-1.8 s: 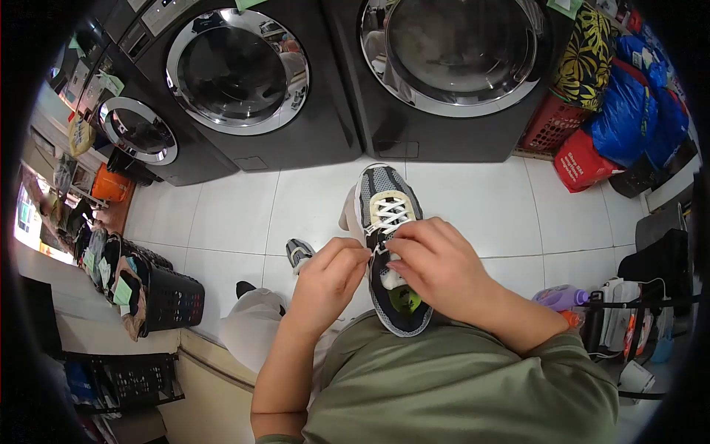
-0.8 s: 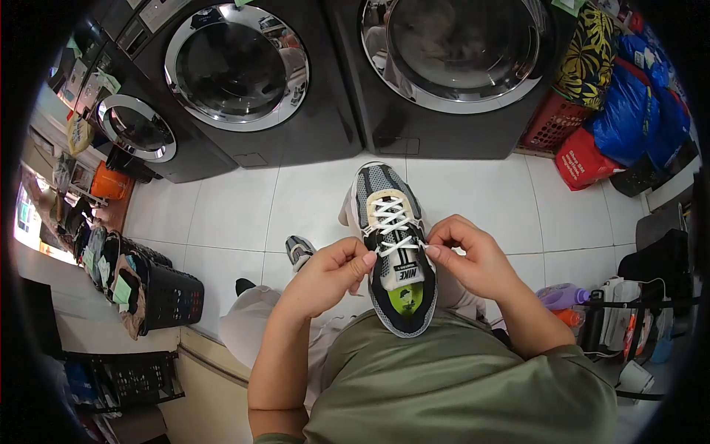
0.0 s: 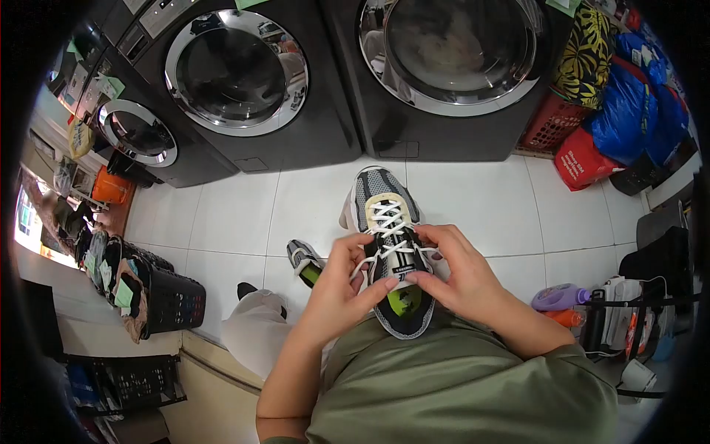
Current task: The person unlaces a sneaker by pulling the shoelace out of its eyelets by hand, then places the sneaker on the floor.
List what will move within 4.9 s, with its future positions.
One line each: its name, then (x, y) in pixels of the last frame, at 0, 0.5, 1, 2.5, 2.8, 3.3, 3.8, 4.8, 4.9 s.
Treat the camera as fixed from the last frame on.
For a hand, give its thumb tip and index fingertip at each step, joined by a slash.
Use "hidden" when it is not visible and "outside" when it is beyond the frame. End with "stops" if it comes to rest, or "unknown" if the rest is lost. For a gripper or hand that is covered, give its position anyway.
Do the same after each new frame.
left hand: (384, 270)/(379, 255) (360, 273)/(358, 272) (373, 231)/(377, 224) (370, 250)/(370, 242) (367, 268)/(363, 266) (355, 274)/(354, 277) (258, 308)/(276, 319) (264, 280)/(252, 271) (372, 270)/(368, 263)
right hand: (414, 277)/(420, 232) (429, 269)/(425, 238) (409, 223)/(401, 216) (415, 239)/(414, 230) (426, 263)/(434, 253) (435, 262)/(437, 258) (509, 259)/(504, 258) (434, 270)/(439, 246) (415, 279)/(423, 255)

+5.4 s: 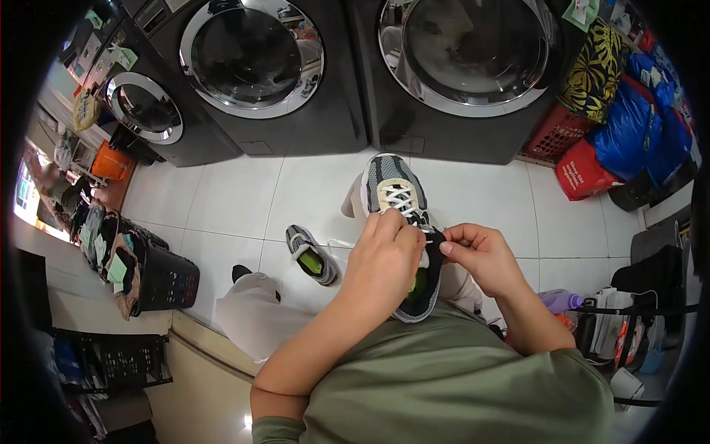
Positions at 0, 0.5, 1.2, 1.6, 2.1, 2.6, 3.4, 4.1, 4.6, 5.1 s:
white shoelace: (404, 208) (402, 206) (412, 228) (411, 226) (405, 221) (404, 220) (401, 221) (402, 219) (408, 211) (401, 224)
left hand: (420, 245)/(419, 240) (421, 248)/(422, 240) (427, 259)/(400, 199) (406, 263)/(345, 213) (397, 251)/(397, 236) (390, 224)/(390, 227) (384, 233)/(384, 239) (396, 246)/(395, 234) (400, 248)/(401, 234) (387, 261)/(386, 242)
right hand: (442, 246)/(437, 240) (439, 250)/(437, 241) (446, 235)/(444, 235) (568, 213)/(566, 216) (463, 248)/(460, 238) (437, 251)/(438, 246) (435, 249)/(433, 244) (433, 254)/(436, 246) (438, 253)/(440, 245) (443, 249)/(445, 242)

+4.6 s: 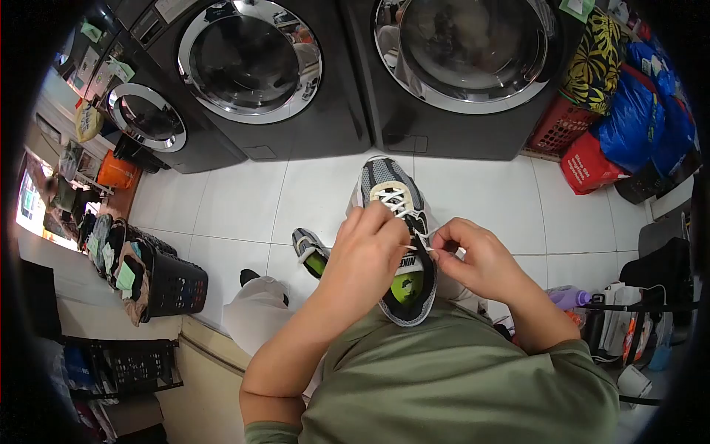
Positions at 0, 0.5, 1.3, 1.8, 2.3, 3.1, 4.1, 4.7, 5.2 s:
grey and black Nike sneaker: (408, 238) (397, 241) (398, 241) (397, 240) (395, 240) (395, 240) (393, 239) (394, 235) (397, 241)
white shoelace: (406, 214) (399, 228) (398, 227) (397, 228) (395, 229) (399, 231) (389, 219) (393, 218) (394, 235)
left hand: (398, 252)/(398, 238) (387, 265)/(384, 247) (387, 267)/(385, 254) (386, 266)/(377, 249) (375, 270)/(365, 263) (380, 269)/(367, 256) (365, 260)/(369, 251) (379, 262)/(376, 250) (337, 245)/(338, 244)
right hand: (438, 256)/(440, 247) (442, 252)/(444, 244) (438, 260)/(440, 254) (445, 255)/(445, 248) (439, 244)/(439, 240) (679, 267)/(676, 275) (399, 259)/(397, 251) (398, 262)/(402, 255) (432, 269)/(412, 240)

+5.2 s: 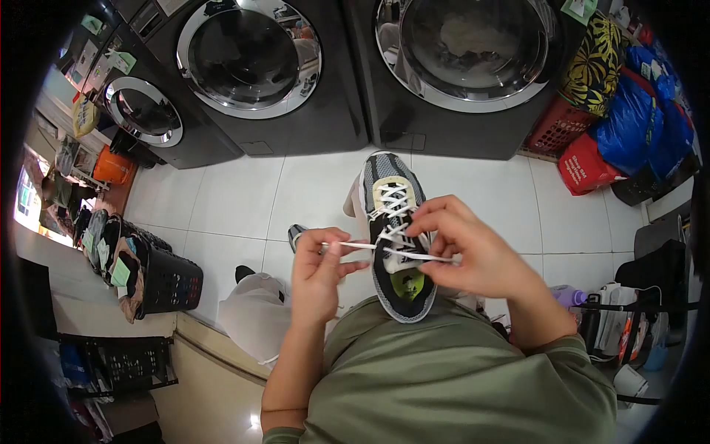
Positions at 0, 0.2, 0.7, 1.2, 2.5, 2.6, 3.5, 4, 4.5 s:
grey and black Nike sneaker: (397, 236) (386, 238) (400, 233) (403, 232) (405, 232) (405, 232) (401, 234) (420, 240) (420, 246)
white shoelace: (395, 231) (377, 235) (401, 228) (399, 226) (406, 220) (406, 220) (401, 223) (423, 227) (442, 202)
left hand: (336, 240)/(338, 239) (298, 237)/(298, 236) (312, 252)/(315, 246) (221, 260)/(219, 255) (388, 256)/(377, 242) (400, 260)/(383, 231) (374, 269)/(366, 259) (355, 308)/(337, 305) (445, 239)/(442, 250)
right hand: (432, 265)/(414, 235) (461, 253)/(431, 225) (415, 259)/(453, 191) (417, 264)/(447, 195) (440, 252)/(448, 231) (426, 263)/(434, 224) (445, 264)/(451, 250) (528, 231)/(508, 225) (489, 80)/(457, 105)

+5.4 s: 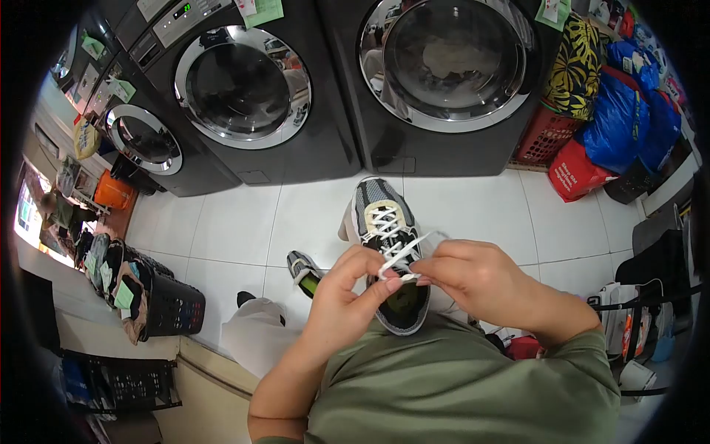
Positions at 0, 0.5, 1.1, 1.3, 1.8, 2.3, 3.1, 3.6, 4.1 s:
grey and black Nike sneaker: (389, 251) (394, 250) (385, 252) (385, 251) (379, 253) (381, 248) (390, 254) (375, 237) (294, 213)
white shoelace: (392, 249) (392, 245) (381, 250) (387, 232) (384, 244) (389, 244) (396, 255) (395, 230) (291, 194)
left hand: (394, 281)/(385, 280) (360, 281)/(354, 281) (372, 215)/(377, 222) (386, 254)/(379, 231) (392, 279)/(389, 270) (393, 270)/(389, 266) (361, 256)/(363, 253) (368, 273)/(353, 250) (241, 224)/(225, 229)
right hand: (432, 283)/(425, 275) (442, 255)/(435, 260) (389, 278)/(389, 275) (398, 260)/(395, 256) (411, 276)/(403, 266) (424, 268)/(418, 260) (446, 267)/(442, 254) (416, 268)/(407, 243) (325, 209)/(319, 203)

